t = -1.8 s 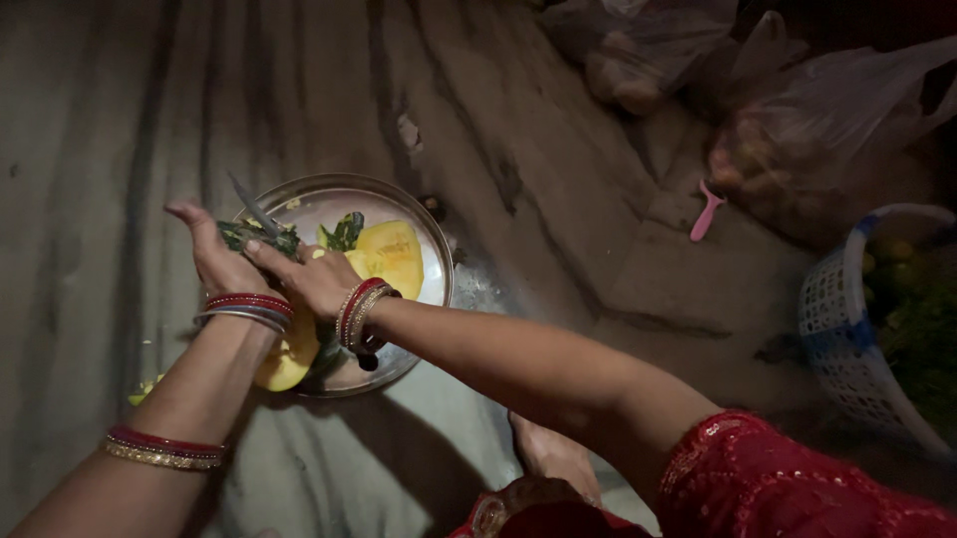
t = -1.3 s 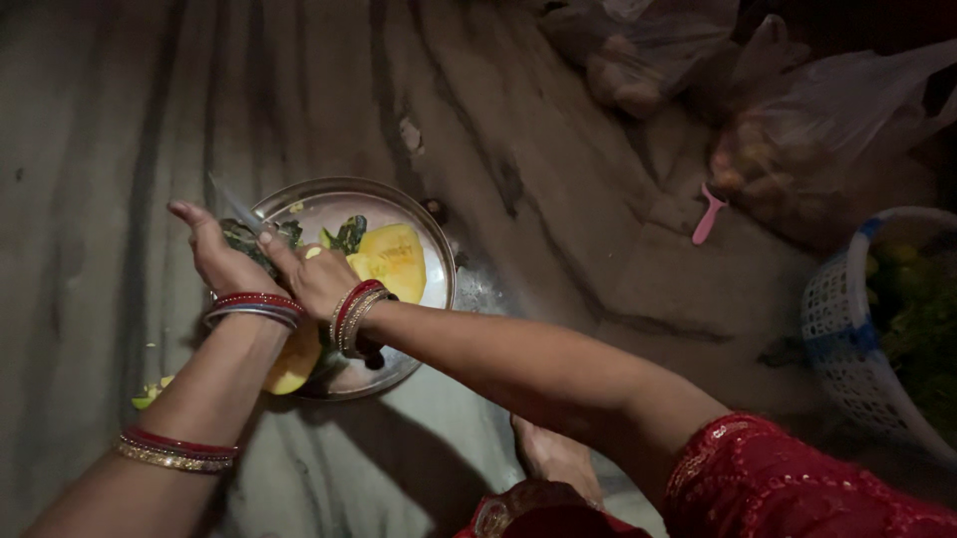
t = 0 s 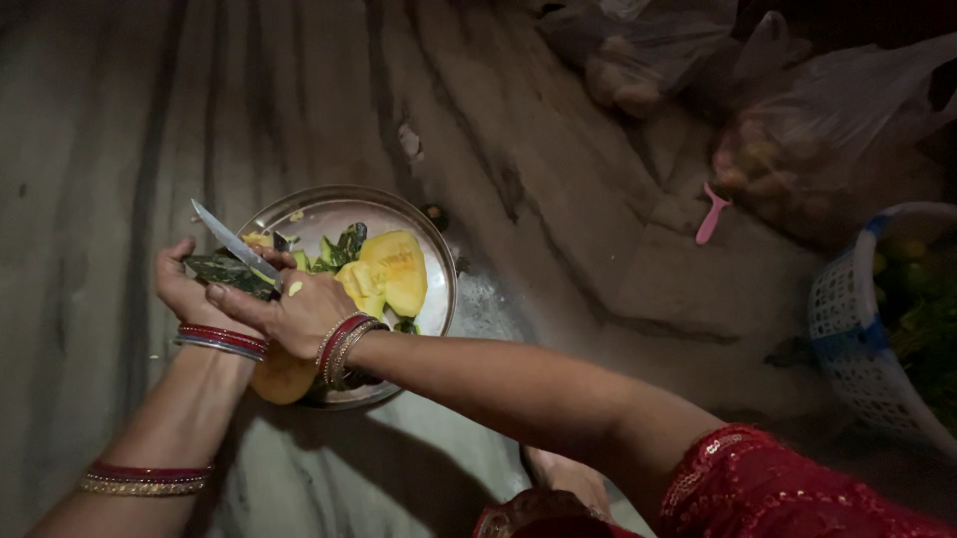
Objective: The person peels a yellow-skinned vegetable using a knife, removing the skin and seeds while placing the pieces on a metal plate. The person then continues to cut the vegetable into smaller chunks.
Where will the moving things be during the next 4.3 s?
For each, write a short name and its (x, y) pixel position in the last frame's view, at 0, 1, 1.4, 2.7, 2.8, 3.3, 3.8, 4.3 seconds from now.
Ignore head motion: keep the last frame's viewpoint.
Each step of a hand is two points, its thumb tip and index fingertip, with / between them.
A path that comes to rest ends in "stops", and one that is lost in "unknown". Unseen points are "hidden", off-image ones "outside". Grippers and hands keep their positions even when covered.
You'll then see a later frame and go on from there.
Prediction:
kitchen knife with black handle: (254, 262) (240, 259) (242, 239) (229, 223) (228, 216) (243, 221) (240, 237) (221, 244)
left hand: (186, 236)/(248, 243) (169, 240)/(240, 238) (160, 232)/(247, 211) (159, 226)/(213, 214) (153, 223)/(219, 210) (166, 227)/(219, 233) (154, 227)/(235, 231) (140, 226)/(231, 215)
right hand: (214, 299)/(267, 300) (201, 302)/(269, 295) (185, 310)/(293, 233) (245, 239)/(257, 241) (244, 233)/(258, 234) (211, 258)/(284, 263) (270, 280)/(219, 246) (240, 252)/(272, 299)

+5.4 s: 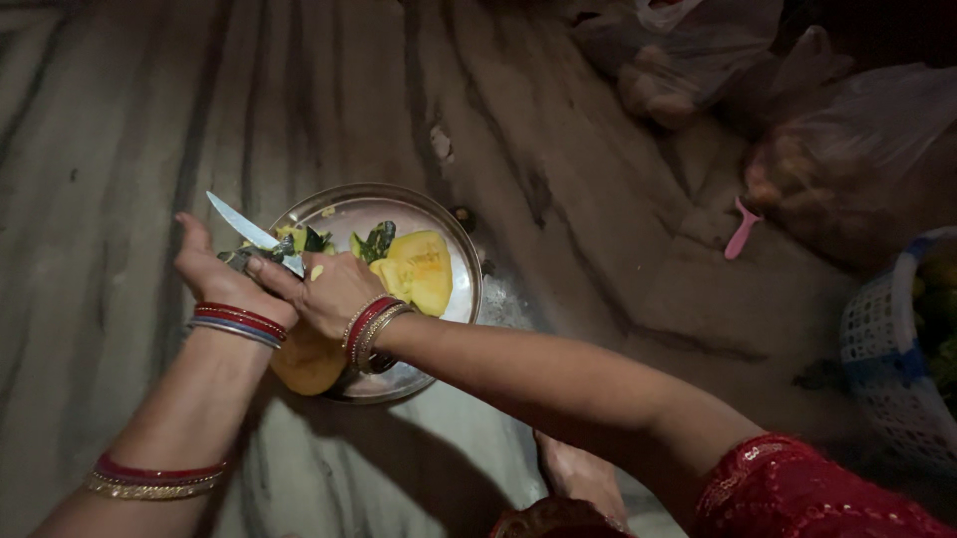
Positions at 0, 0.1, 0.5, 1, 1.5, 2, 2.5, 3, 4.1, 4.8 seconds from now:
green-skinned pumpkin chunk: (251, 257) (249, 257) (254, 250) (259, 249) (271, 263) (278, 257) (274, 260) (270, 257) (244, 258) (251, 254)
left hand: (178, 208)/(259, 234) (177, 211)/(246, 237) (169, 204)/(234, 213) (176, 212)/(225, 208) (180, 195)/(217, 208) (165, 213)/(249, 216) (150, 217)/(298, 226) (144, 224)/(269, 233) (145, 226)/(234, 238) (220, 217)/(242, 221)
right hand: (257, 270)/(314, 294) (255, 262)/(311, 286) (267, 251)/(302, 301) (275, 255)/(313, 305) (281, 257)/(315, 298) (289, 236)/(317, 291) (268, 270)/(312, 297) (267, 277)/(320, 303) stops

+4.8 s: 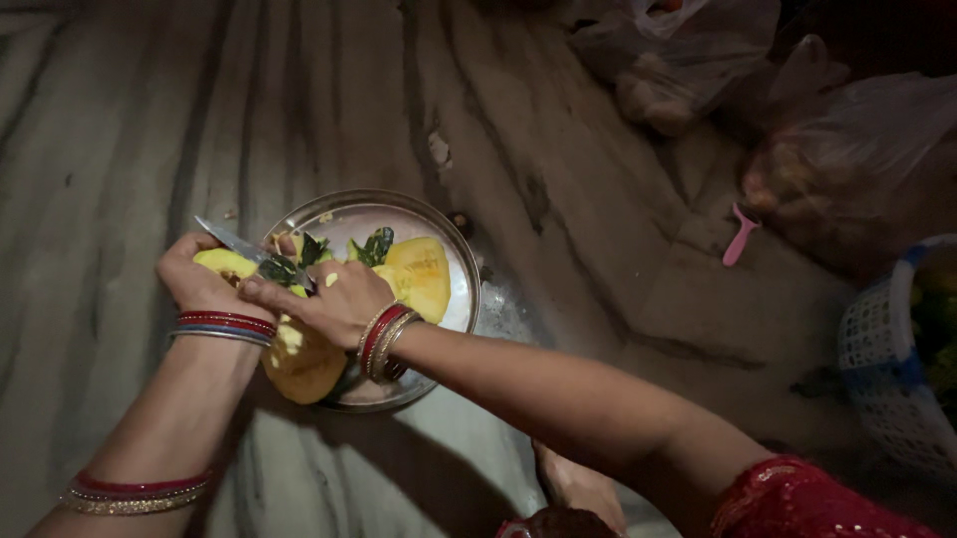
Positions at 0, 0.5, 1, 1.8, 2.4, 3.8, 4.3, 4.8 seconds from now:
kitchen knife with black handle: (262, 257) (252, 261) (237, 275) (292, 248) (291, 239) (266, 266) (252, 272) (231, 285)
green-skinned pumpkin chunk: (244, 267) (237, 270) (224, 277) (228, 288) (247, 291) (239, 329) (233, 332) (226, 344)
left hand: (212, 231)/(235, 234) (201, 242)/(221, 243) (193, 249)/(209, 254) (192, 263)/(235, 219) (218, 256)/(265, 235) (233, 278)/(263, 274) (227, 280)/(248, 279) (222, 283)/(250, 285)
right hand: (257, 296)/(320, 310) (255, 285)/(309, 324) (256, 293)/(305, 332) (274, 259)/(286, 308) (262, 273)/(257, 240) (261, 317)/(298, 287) (250, 302)/(300, 321) (238, 310)/(272, 322)

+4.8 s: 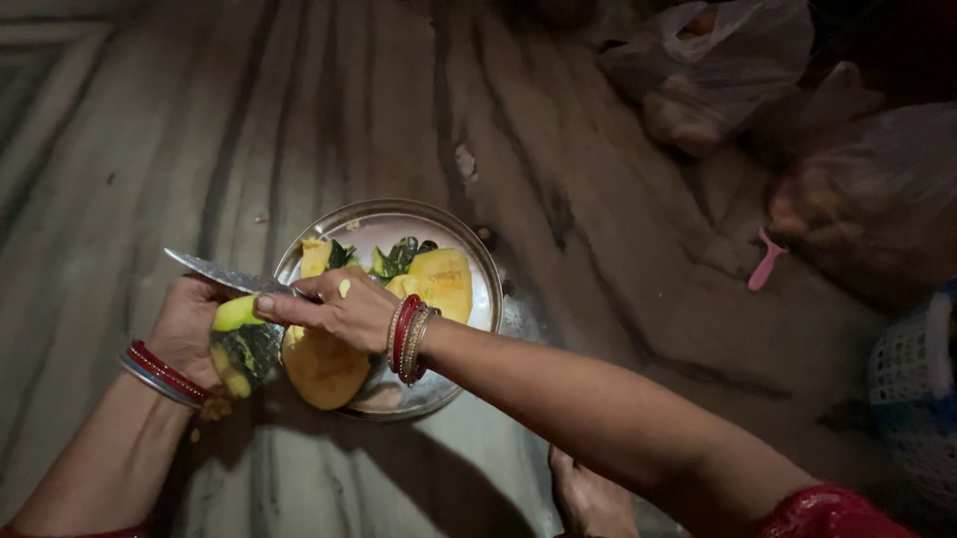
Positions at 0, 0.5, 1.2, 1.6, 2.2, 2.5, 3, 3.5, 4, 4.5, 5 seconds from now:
kitchen knife with black handle: (254, 284) (267, 263) (275, 272) (240, 318) (294, 261) (286, 276) (291, 265) (288, 273) (271, 280) (254, 294) (295, 278)
green-skinned pumpkin chunk: (245, 342) (252, 314) (264, 310) (268, 280) (250, 298) (250, 309) (257, 303) (261, 310) (260, 312) (251, 304) (256, 315)
left hand: (243, 281)/(270, 284) (239, 265)/(273, 264) (253, 265)/(285, 256) (254, 247)/(277, 242) (221, 266)/(245, 260) (229, 276)/(255, 264) (230, 279)/(262, 262) (236, 279)/(282, 258) (236, 280)/(271, 264) (208, 273)/(250, 270) (202, 274)/(271, 273)
right hand: (261, 308)/(291, 322) (288, 280)/(296, 289) (284, 308)/(329, 307) (274, 334)/(309, 347) (305, 282)/(339, 332) (264, 315)/(312, 316) (263, 313)/(315, 299) (271, 307)/(298, 318) (277, 306)/(292, 282) (290, 308)/(308, 344) (264, 310)/(315, 297)

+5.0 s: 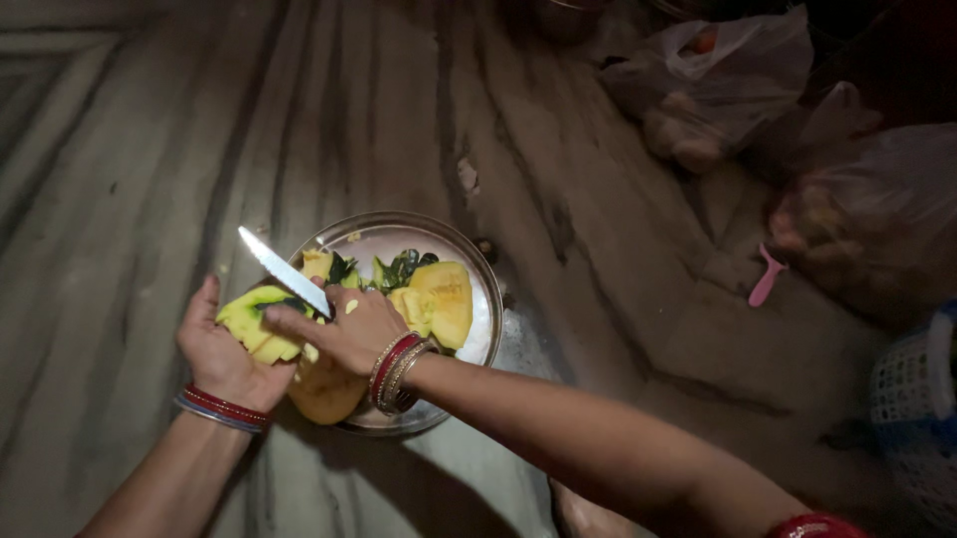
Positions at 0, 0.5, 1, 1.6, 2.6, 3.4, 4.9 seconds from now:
kitchen knife with black handle: (302, 287) (300, 287) (285, 290) (278, 294) (296, 289) (318, 289) (299, 289)
green-skinned pumpkin chunk: (262, 323) (262, 315) (275, 308) (277, 324) (261, 325) (260, 322) (269, 321)
left hand: (209, 281)/(278, 281) (188, 263)/(297, 264) (219, 264)/(279, 274) (210, 267)/(281, 279) (224, 294)/(269, 270) (221, 303)/(251, 272) (227, 283)/(292, 269)
right hand: (271, 319)/(320, 305) (260, 340)/(327, 311) (266, 328)/(319, 339) (282, 319)/(320, 348) (304, 311)/(317, 337) (279, 307)/(294, 327) (262, 337)/(334, 333)

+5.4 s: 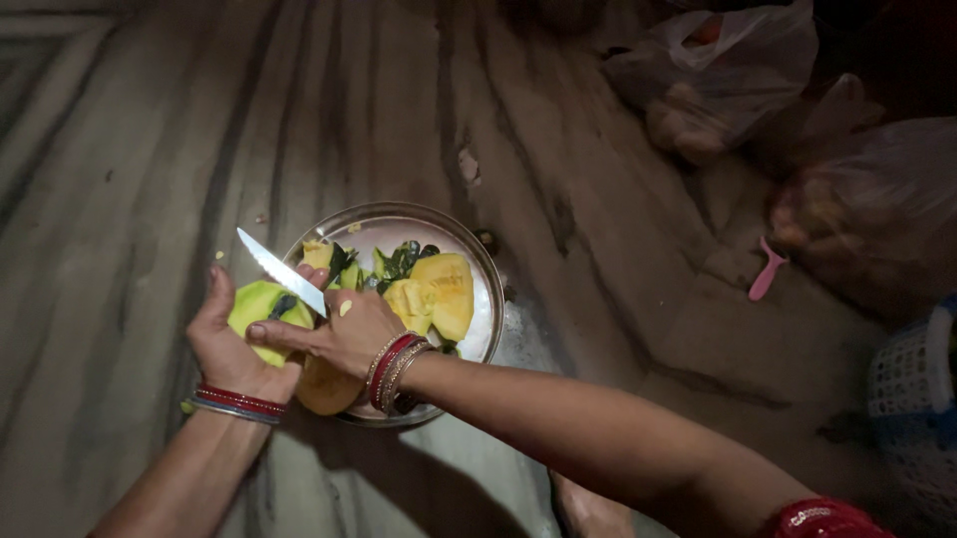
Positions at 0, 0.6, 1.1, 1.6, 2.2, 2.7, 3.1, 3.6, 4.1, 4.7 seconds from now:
kitchen knife with black handle: (301, 287) (288, 286) (298, 289) (257, 308) (293, 293) (294, 291) (290, 297) (279, 304) (276, 280) (317, 284)
green-skinned pumpkin chunk: (268, 317) (259, 313) (268, 312) (279, 301) (253, 309) (256, 309) (262, 313) (276, 324) (263, 292) (266, 300)
left hand: (206, 264)/(292, 259) (179, 254)/(289, 270) (196, 245)/(298, 269) (179, 268)/(285, 281) (165, 272)/(282, 267) (179, 250)/(295, 272) (172, 245)/(279, 277) (193, 274)/(283, 281) (196, 255)/(250, 268) (233, 259)/(283, 272)
right hand: (262, 336)/(336, 333) (248, 326)/(290, 287) (276, 310)/(303, 283) (271, 323)/(307, 362) (275, 309)/(307, 326) (261, 322)/(326, 331) (280, 317)/(303, 333) (286, 318)/(301, 299) (284, 294)/(315, 337) (344, 271)/(347, 333)

